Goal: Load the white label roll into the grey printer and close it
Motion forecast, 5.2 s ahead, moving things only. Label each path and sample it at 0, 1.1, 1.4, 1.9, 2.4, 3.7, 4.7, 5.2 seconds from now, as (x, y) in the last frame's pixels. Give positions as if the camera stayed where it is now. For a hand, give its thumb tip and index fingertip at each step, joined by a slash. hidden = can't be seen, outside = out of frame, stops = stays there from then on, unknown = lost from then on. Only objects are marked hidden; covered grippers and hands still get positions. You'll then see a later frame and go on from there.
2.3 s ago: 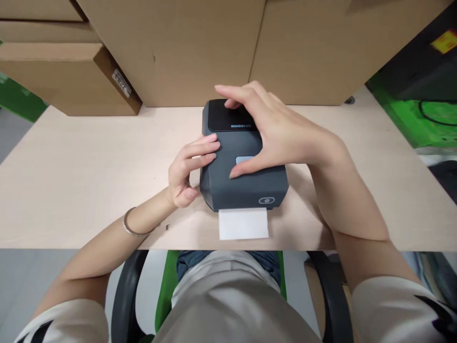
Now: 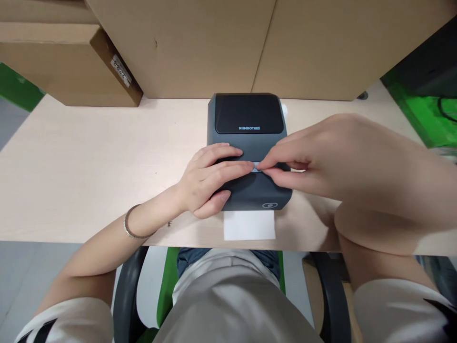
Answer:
grey label printer with hinged lid: (249, 153) (249, 153) (257, 144) (246, 144) stops
large white label roll: hidden hidden hidden (242, 138) (242, 138) (314, 84) (303, 117) (303, 117)
small white label roll: (285, 111) (285, 111) (285, 111) (285, 111) (285, 111) (285, 111) (285, 111) (272, 117)
left hand: (230, 195)/(259, 168) (227, 224)/(245, 178) (196, 212)/(217, 148) (224, 181)/(221, 141) (221, 153)/(212, 120) (219, 151)/(218, 120) stops

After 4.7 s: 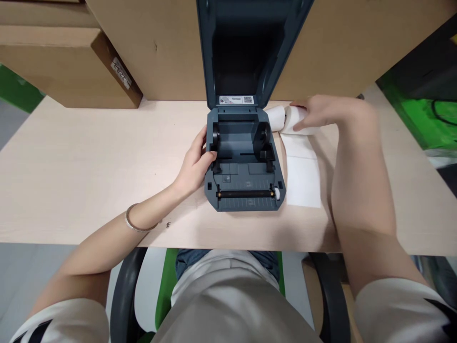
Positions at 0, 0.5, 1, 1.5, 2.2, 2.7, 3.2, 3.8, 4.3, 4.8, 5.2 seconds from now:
small white label roll: (276, 118) (270, 119) (293, 92) (235, 143) (234, 157) (233, 153) (231, 149) (232, 151) (238, 148) stops
left hand: (216, 153)/(215, 124) (216, 153)/(215, 123) (217, 153)/(215, 123) (215, 155)/(214, 123) (218, 150)/(215, 123) (216, 154)/(215, 123) (216, 155)/(215, 123) (221, 154)/(213, 126) (227, 179)/(240, 153) (238, 216)/(255, 185) (238, 220)/(252, 184)
right hand: (290, 124)/(290, 112) (272, 125)/(271, 122) (302, 104)/(304, 92) (243, 143)/(244, 142) (254, 166)/(231, 155) unknown

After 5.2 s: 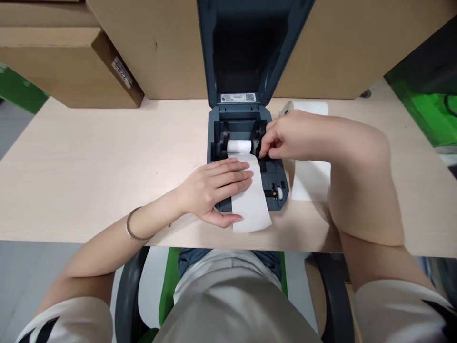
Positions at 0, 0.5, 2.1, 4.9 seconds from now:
left hand: (240, 220)/(254, 183) (240, 216)/(255, 185) (244, 231)/(248, 227) (236, 209)/(266, 162)
right hand: (273, 148)/(262, 160) (270, 147)/(263, 159) (268, 58)/(245, 27) (291, 180)/(270, 155)

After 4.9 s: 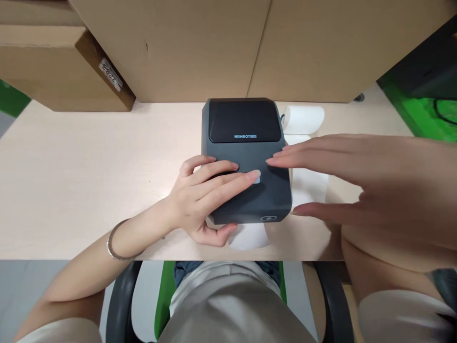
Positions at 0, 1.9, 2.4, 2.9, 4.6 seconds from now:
grey label printer with hinged lid: (246, 162) (241, 148) stops
small white label roll: hidden (236, 153) (236, 154) (244, 145) (269, 113)
left hand: (234, 224)/(266, 178) (218, 160)/(207, 128) (221, 158)/(204, 125) (216, 158)/(208, 125) (213, 156)/(207, 124)
right hand: (293, 197)/(268, 165) (266, 74)/(278, 10) (234, 140)/(231, 138) (237, 149)/(234, 156) (271, 120)/(272, 126)

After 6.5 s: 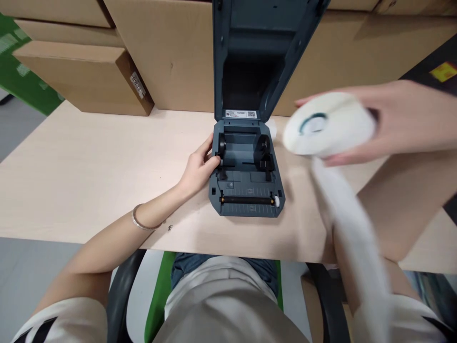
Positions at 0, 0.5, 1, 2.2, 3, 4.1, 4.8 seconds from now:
grey label printer with hinged lid: (246, 152) (246, 152) (246, 152) (246, 152) (246, 152) (251, 162) (250, 166)
large white label roll: (328, 125) (245, 140) (241, 144) (243, 150) (243, 150) hidden hidden
left hand: (219, 159)/(220, 130) (218, 157)/(217, 130) (217, 157)/(217, 131) (217, 156)/(217, 131) (205, 143)/(216, 132) (201, 139)/(214, 127) unknown
right hand: (299, 161)/(283, 112) (240, 164)/(229, 126) (238, 162)/(227, 135) (205, 216)/(225, 174) (303, 62)/(276, 63) (242, 134)/(237, 106) (288, 212)/(265, 180)

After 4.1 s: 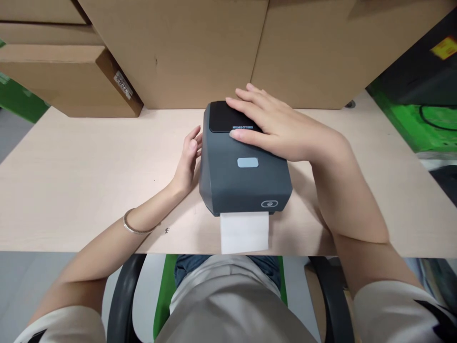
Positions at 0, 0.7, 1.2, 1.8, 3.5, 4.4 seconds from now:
grey label printer with hinged lid: (246, 159) (243, 165) (245, 169) (242, 166) hidden (239, 151)
right hand: (231, 132)/(226, 102) (284, 210)/(257, 178) (276, 214)/(248, 191) (262, 215)/(247, 180) (233, 161)/(225, 135) (230, 160)/(227, 138)

